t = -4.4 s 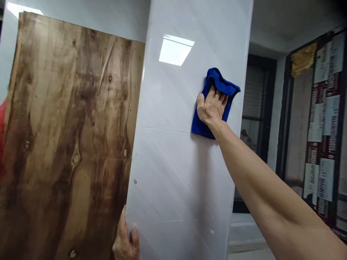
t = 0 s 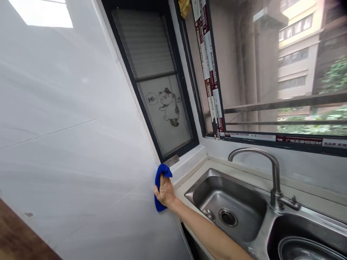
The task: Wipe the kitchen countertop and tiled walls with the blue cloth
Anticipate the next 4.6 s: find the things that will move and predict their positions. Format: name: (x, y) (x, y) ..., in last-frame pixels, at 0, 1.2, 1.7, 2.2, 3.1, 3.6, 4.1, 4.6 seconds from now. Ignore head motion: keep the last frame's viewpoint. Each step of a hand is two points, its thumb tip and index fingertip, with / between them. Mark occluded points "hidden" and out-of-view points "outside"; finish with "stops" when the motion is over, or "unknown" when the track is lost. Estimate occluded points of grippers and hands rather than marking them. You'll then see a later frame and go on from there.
blue cleaning cloth: (162, 186) (146, 156) (146, 157) (144, 160) (100, 212) outside (120, 212) (136, 159)
right hand: (155, 186)/(159, 172) (132, 161)/(137, 146) (135, 162)/(139, 144) (136, 163)/(141, 145) (77, 236)/(79, 224) outside unknown

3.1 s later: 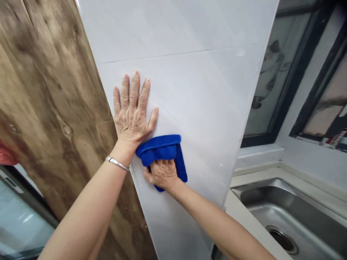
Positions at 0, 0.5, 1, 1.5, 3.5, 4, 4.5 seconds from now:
blue cleaning cloth: (164, 159) (149, 201) (178, 167) (216, 121) (222, 186) (222, 203) (235, 154)
right hand: (145, 168)/(146, 160) (145, 214)/(143, 212) unknown

